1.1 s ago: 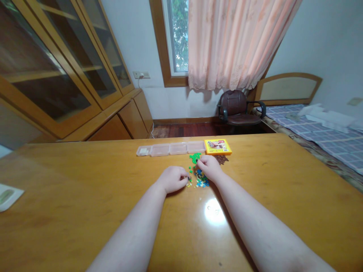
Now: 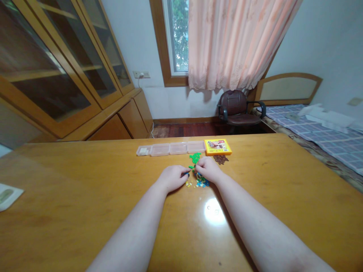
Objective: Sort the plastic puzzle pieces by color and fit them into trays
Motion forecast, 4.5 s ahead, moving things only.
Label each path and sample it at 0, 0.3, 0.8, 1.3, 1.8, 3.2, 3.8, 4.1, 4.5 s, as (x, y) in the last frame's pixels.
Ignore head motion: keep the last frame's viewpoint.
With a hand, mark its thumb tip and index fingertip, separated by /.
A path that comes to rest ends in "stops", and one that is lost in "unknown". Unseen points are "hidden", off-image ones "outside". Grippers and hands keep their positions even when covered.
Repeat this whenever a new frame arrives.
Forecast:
left hand: (187, 176)/(192, 172) (184, 170)/(187, 168) (186, 172)/(189, 171) (185, 171)/(189, 167) (185, 171)/(191, 169) (189, 176)/(197, 177) (193, 182)/(203, 182) (190, 178)/(199, 178) (189, 176)/(195, 177)
right hand: (196, 167)/(197, 174) (197, 165)/(196, 172) (195, 167)/(197, 174) (201, 158)/(201, 165) (197, 164)/(198, 171) (210, 162)/(208, 169) (202, 164)/(204, 175) (202, 165)/(201, 171) (201, 166)/(202, 175)

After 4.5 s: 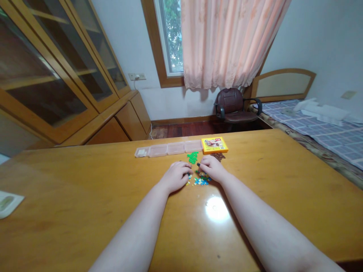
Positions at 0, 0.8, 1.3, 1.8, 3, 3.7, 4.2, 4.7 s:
left hand: (187, 175)/(193, 175) (188, 178)/(194, 180) (191, 179)/(196, 174) (192, 184)/(197, 183) (190, 177)/(195, 172) (190, 176)/(194, 171) (192, 179)/(196, 176) (192, 179)/(196, 177)

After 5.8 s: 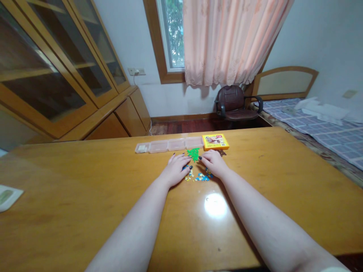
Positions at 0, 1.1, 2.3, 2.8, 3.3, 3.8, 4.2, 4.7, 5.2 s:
blue plastic puzzle pieces: (202, 177) (202, 177) (202, 177) (202, 177) (182, 173) (182, 173) (183, 173) (182, 170) (181, 168)
left hand: (190, 168)/(192, 160) (191, 167)/(194, 159) (167, 154)/(170, 151) (164, 168)/(172, 163) (173, 166)/(175, 168) (175, 161)/(174, 167) (174, 163)/(173, 172) (171, 160)/(174, 165) (178, 166)/(176, 172)
right hand: (200, 158)/(200, 164) (199, 157)/(197, 163) (178, 159)/(171, 156) (186, 157)/(184, 158) (180, 159)/(183, 168) (180, 156)/(181, 166) (184, 156)/(184, 164) stops

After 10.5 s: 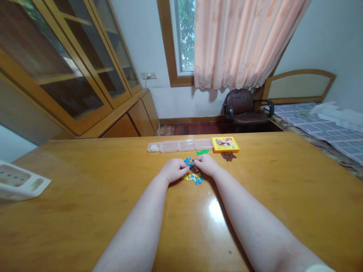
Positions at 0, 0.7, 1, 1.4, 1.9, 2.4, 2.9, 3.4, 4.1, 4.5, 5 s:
left hand: (189, 170)/(183, 176) (192, 173)/(185, 179) (188, 169)/(186, 175) (189, 173)/(183, 179) (185, 163)/(185, 170) (190, 172)/(188, 178) (191, 177)/(197, 175) (193, 173)/(199, 170) (192, 169)/(189, 174) (191, 165)/(189, 171) (190, 164)/(189, 169)
right hand: (196, 163)/(196, 170) (195, 168)/(195, 174) (194, 169)/(194, 176) (196, 165)/(195, 170) (191, 170)/(191, 176) (194, 162)/(198, 169) (195, 163)/(198, 170) (204, 166)/(207, 174) (199, 167)/(202, 176) (199, 166)/(200, 174) (198, 172)/(195, 172)

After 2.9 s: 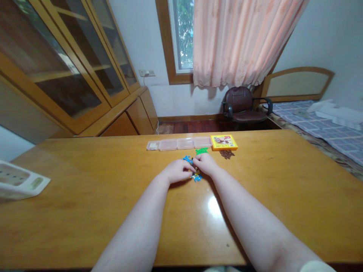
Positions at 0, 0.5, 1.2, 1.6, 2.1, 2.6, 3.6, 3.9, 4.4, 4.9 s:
left hand: (190, 174)/(196, 173) (192, 171)/(197, 167) (190, 167)/(188, 171) (190, 163)/(188, 169) (189, 162)/(188, 167) (193, 172)/(193, 170) (188, 167)/(187, 169) (189, 170)/(195, 167) (190, 167)/(186, 173) (190, 165)/(188, 169)
right hand: (194, 161)/(197, 168) (203, 163)/(206, 172) (198, 165)/(201, 173) (197, 164)/(199, 171) (196, 169)/(194, 170) (197, 162)/(199, 171) (195, 171)/(196, 179) (196, 163)/(199, 172) (198, 159)/(200, 169) (199, 166)/(203, 171)

